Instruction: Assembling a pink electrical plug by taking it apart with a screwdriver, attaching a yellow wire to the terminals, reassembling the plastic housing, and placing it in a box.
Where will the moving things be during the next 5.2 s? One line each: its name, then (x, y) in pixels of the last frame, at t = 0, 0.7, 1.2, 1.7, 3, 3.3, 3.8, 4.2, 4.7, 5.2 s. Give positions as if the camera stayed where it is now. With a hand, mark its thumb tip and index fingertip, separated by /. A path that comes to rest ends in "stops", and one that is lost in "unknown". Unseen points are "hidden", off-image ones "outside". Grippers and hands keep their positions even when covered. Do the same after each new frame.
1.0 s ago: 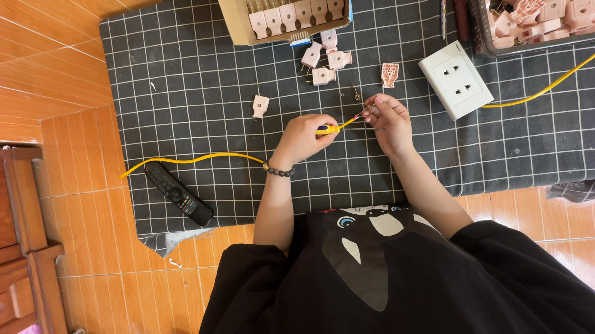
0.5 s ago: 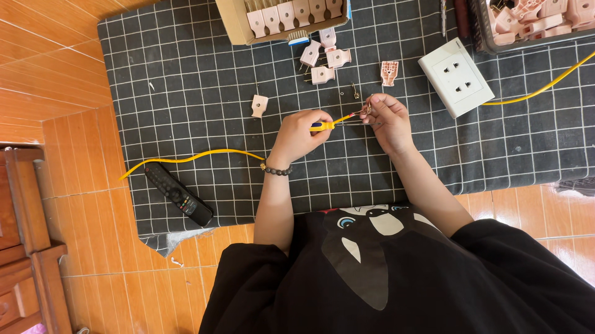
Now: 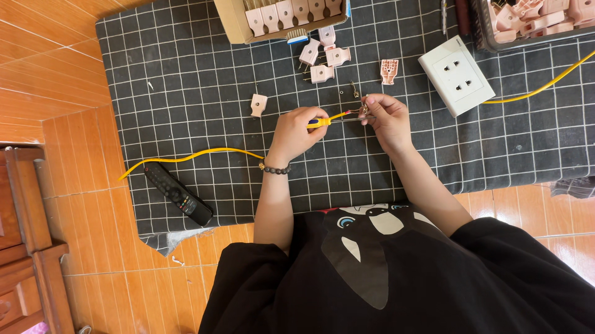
yellow wire with stripped ends: (236, 150) (236, 148) (236, 149) (237, 148) (237, 146) (237, 144) stops
yellow and blue screwdriver: (324, 122) (323, 119) (323, 121) (326, 122) (322, 115) (322, 115) (319, 111) (321, 110) (324, 113) (320, 110)
left hand: (326, 126)/(327, 117) (325, 122)/(324, 113) (325, 125)/(326, 116) (328, 125)/(328, 116) (324, 119)/(322, 108) (325, 118)/(323, 110) (320, 113)/(321, 107) (322, 114)/(324, 106) (323, 115)/(325, 108) (318, 111)/(320, 104)
right hand: (369, 97)/(364, 97) (364, 100)/(357, 98) (363, 102)/(357, 104) (368, 101)/(360, 116) (362, 110)/(355, 116) (366, 106)/(359, 120) (360, 106)/(355, 108) (358, 108)/(355, 101) (358, 107)/(357, 103) (371, 104)/(367, 84)

